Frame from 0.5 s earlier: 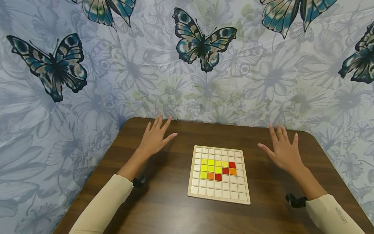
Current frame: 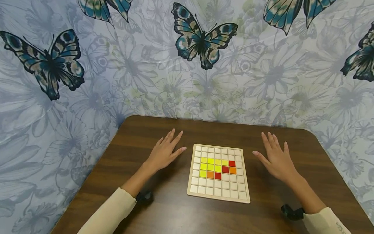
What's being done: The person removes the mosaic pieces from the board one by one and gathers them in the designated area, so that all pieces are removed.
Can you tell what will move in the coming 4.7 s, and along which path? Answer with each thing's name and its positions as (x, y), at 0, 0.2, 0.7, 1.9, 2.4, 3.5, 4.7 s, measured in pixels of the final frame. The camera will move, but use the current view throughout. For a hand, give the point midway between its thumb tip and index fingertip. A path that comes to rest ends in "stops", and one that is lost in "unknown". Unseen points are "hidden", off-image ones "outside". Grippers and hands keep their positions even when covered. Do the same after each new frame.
left hand: (179, 140) (183, 145) (191, 155) unknown
right hand: (254, 143) (250, 145) (240, 151) (230, 160) stops

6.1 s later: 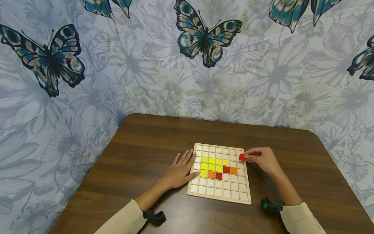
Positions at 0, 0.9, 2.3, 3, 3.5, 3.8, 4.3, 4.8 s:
red square mosaic tile: (243, 157) (256, 158) hidden hidden hidden hidden hidden hidden
right hand: (240, 155) (252, 154) (241, 157) (233, 167) (232, 171) stops

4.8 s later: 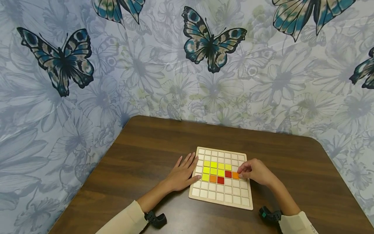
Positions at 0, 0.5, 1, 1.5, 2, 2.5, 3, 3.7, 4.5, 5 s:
orange square mosaic tile: (236, 175) (236, 175) (236, 176) (236, 175) (239, 172) (245, 167) (251, 162) (260, 160) (265, 165) (265, 167)
right hand: (234, 174) (234, 173) (234, 173) (233, 173) (235, 169) (241, 163) (247, 159) (257, 157) (262, 163) (261, 164)

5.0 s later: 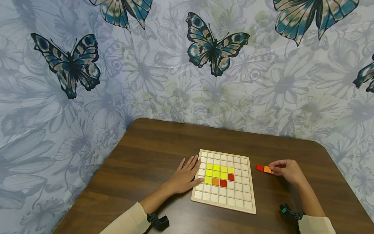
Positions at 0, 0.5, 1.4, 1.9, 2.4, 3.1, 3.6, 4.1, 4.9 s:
right hand: (264, 167) (264, 167) (262, 161) (253, 160) (241, 164) (229, 169) (227, 169) (228, 169) (230, 169)

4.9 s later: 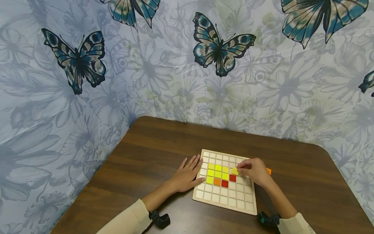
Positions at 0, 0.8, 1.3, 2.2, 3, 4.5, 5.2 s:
yellow square mosaic tile: (235, 172) (247, 170) (255, 169) (264, 166) (272, 167) (277, 172) (274, 172)
right hand: (233, 169) (244, 168) (252, 166) (262, 164) (270, 164) (273, 170) (272, 170)

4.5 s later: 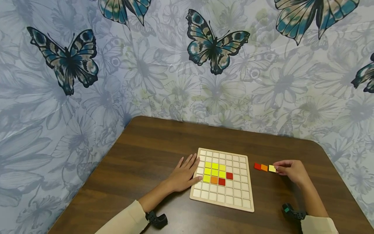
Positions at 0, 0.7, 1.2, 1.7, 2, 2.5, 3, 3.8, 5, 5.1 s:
right hand: (269, 166) (268, 167) (266, 159) (253, 157) (242, 162) (230, 170) (227, 174) stops

